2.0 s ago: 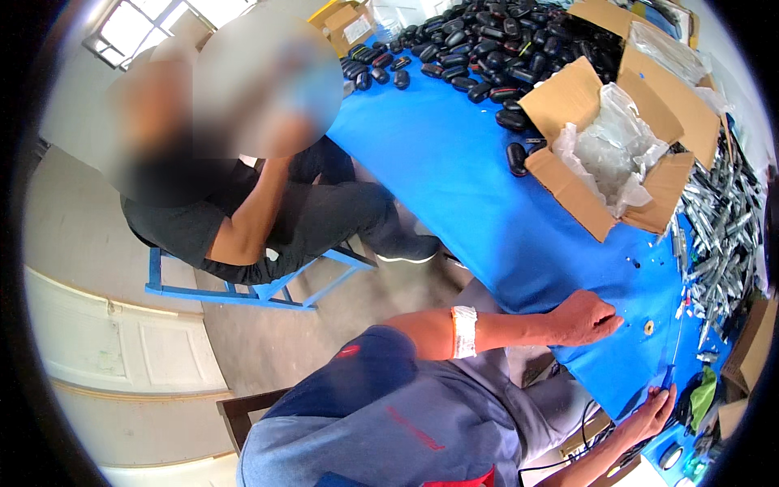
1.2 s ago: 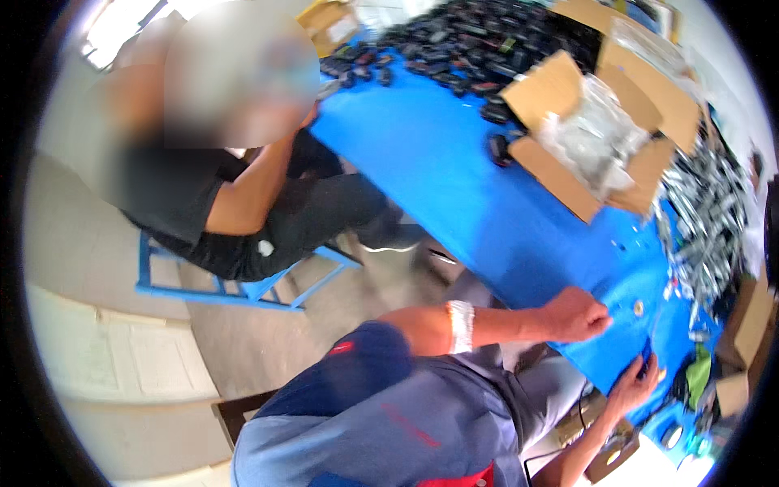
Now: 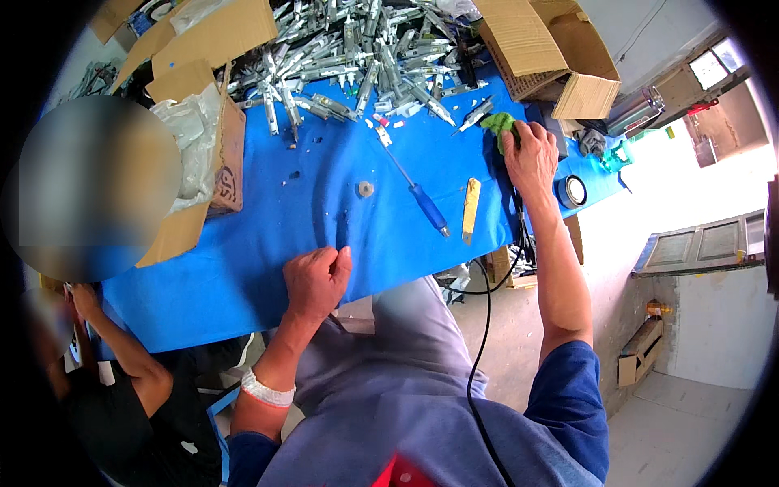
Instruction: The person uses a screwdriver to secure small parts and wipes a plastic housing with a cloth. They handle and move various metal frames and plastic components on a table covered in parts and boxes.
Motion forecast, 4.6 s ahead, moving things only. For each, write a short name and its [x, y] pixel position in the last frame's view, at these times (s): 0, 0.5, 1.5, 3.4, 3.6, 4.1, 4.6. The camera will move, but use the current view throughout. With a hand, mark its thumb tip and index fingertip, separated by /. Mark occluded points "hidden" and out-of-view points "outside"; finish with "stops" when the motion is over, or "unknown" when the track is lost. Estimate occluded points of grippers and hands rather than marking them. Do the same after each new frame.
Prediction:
green cloth: [500, 127] [455, 156] [465, 143] stops
black cylindrical device with metal core: hidden hidden hidden hidden hidden [475, 129] [358, 177]
left hand: [346, 251]/[330, 272] [345, 256]/[328, 277] [380, 206]/[364, 226] [356, 169]/[362, 208] [353, 163]/[359, 202] [331, 157]/[361, 195] [353, 168]/[367, 208]
right hand: [509, 134]/[520, 124] [459, 140]/[471, 135] [448, 32]/[448, 30] [500, 31]/[500, 35] [510, 25]/[507, 30] [486, 141]/[475, 155] [391, 222]/[388, 238]

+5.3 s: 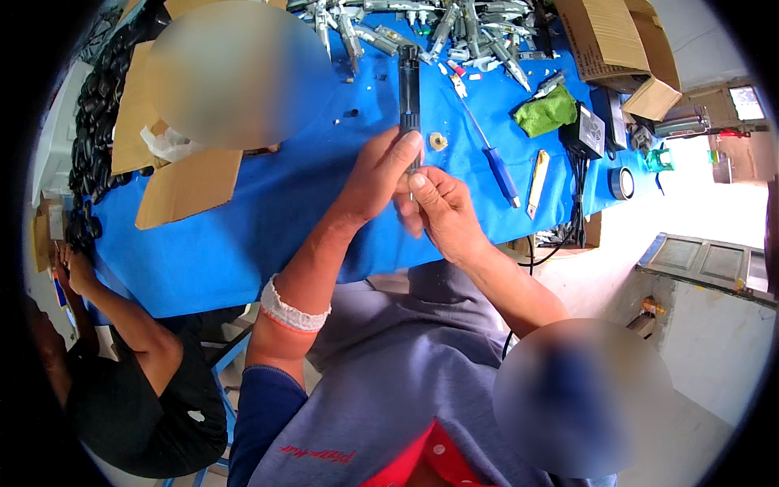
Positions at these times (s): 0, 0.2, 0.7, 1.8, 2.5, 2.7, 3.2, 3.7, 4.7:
black cylindrical device with metal core: [410, 116] [407, 117] [385, 138] [450, 145] [423, 125] [423, 131] [435, 138] [439, 133] [434, 131]
black plastic housing cover: [409, 71] [407, 73] [352, 97] [490, 116] [441, 92] [441, 96] [476, 93] [482, 85] [513, 133]
left hand: [414, 133]/[418, 158] [424, 148]/[418, 162] [375, 113]/[409, 151] [409, 134]/[432, 173] [416, 139]/[423, 168] [423, 146]/[425, 178] [430, 158]/[424, 187] [429, 151]/[421, 179] [423, 156]/[421, 187]
right hand: [418, 177]/[398, 192] [414, 181]/[395, 194] [432, 178]/[421, 204] [510, 85]/[507, 102] [428, 127]/[452, 72] [437, 128]/[449, 80] [498, 77]/[475, 90] [504, 63]/[480, 84] [507, 113]/[499, 123]

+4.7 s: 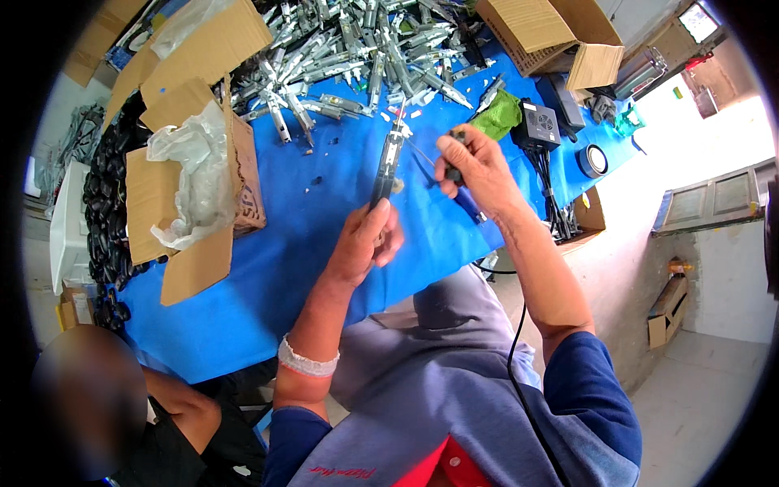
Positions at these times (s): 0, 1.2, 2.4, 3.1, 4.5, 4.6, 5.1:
black plastic housing cover: [455, 156] [417, 171] [412, 171] [408, 170] [413, 173] stops
left hand: [382, 202]/[388, 229] [389, 204]/[404, 224] [389, 203]/[394, 238] [386, 203]/[394, 238] unknown
right hand: [443, 140]/[441, 151] [405, 172]/[398, 171] [400, 173]/[385, 176] [396, 171]/[384, 174] [403, 173]/[387, 177] stops

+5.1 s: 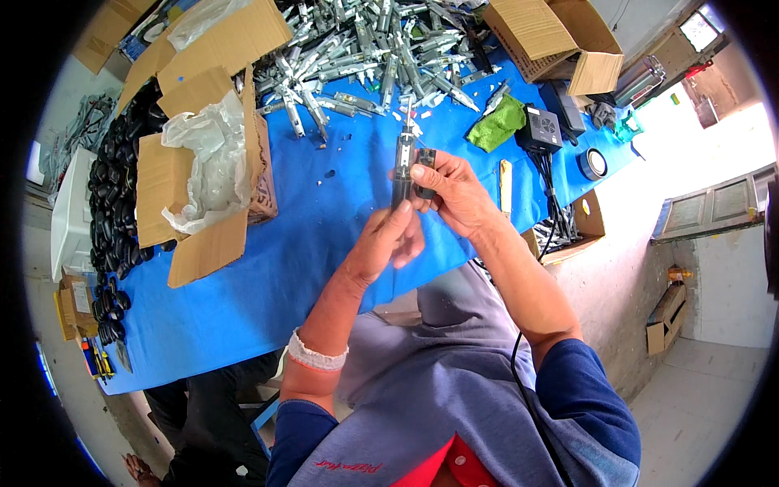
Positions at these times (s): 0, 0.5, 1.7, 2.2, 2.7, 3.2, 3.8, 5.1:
black cylindrical device with metal core: [402, 175] [393, 173] [402, 171] [402, 173] [433, 135] [428, 73] [442, 95] [442, 95]
black plastic housing cover: [425, 168] [456, 143] [590, 4] hidden hidden hidden hidden hidden
left hand: [403, 201]/[407, 234] [393, 202]/[400, 234] [406, 198]/[409, 231] [407, 201]/[406, 237] [442, 236]/[426, 256] [442, 157]/[441, 182] [462, 183]/[456, 209] [427, 151]/[440, 183]
right hand: [416, 167]/[399, 171] [449, 146]/[436, 145] outside [405, 198]/[406, 187] [426, 136]/[442, 147] [429, 70]/[433, 65] [421, 4]/outside [501, 82]/[483, 97]

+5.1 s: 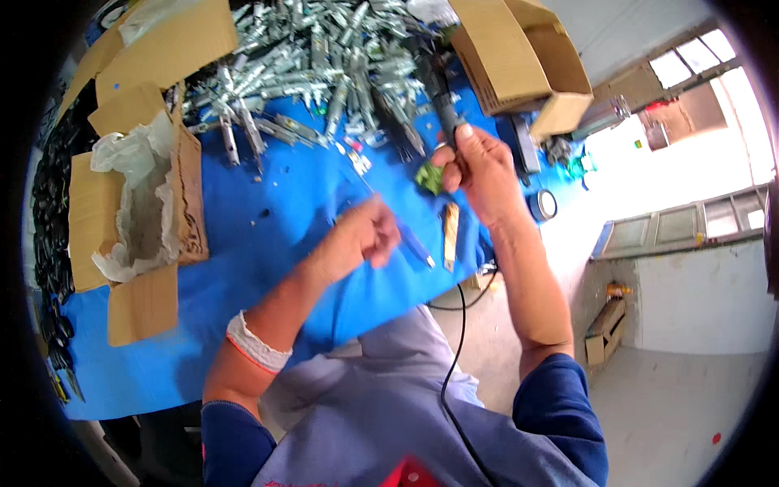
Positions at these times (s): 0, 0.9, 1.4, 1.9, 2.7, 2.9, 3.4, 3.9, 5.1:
black cylindrical device with metal core: [447, 116] [411, 230] [392, 202] [389, 210] [392, 195] [410, 199] [412, 186] [418, 178] [408, 207]
black plastic housing cover: [432, 73] [445, 208] [407, 168] [401, 182] [401, 167] [406, 163] [418, 153] [424, 149] [511, 119]
left hand: [370, 194]/[382, 229] [405, 228]/[399, 250] [396, 214]/[391, 242] [402, 222]/[392, 245] [397, 214]/[396, 236] [414, 212]/[414, 234] [411, 210]/[413, 230] [412, 207]/[415, 226] [402, 233]/[396, 254]
right hand: [463, 126]/[440, 140] [446, 195]/[443, 199] [401, 202]/[420, 154] [405, 197]/[406, 168] [407, 173]/[413, 158] [412, 189]/[415, 165] [422, 146]/[421, 131] [430, 130]/[436, 122] [501, 114]/[502, 106]

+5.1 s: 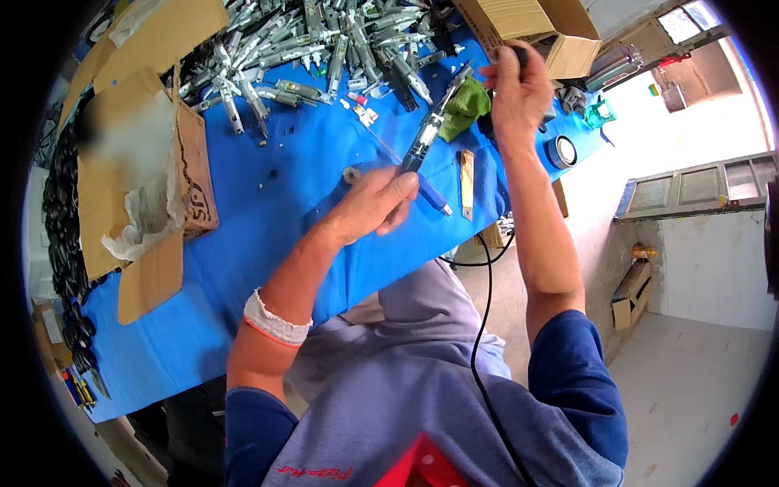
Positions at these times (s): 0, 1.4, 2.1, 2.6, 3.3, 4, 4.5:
black cylindrical device with metal core: [417, 152] [410, 156] [410, 169] [400, 167] stops
left hand: [413, 179]/[409, 203] [412, 174]/[410, 197] [397, 155]/[414, 198] [388, 149]/[404, 193] [387, 147]/[401, 195] [388, 148]/[415, 180] [386, 144]/[403, 189]
right hand: [504, 52]/[505, 45] [430, 173]/[426, 163] [425, 162]/[411, 163] [410, 168]/[399, 172] [403, 173]/[399, 173] [403, 175]/[400, 180] [460, 120]/[478, 102]

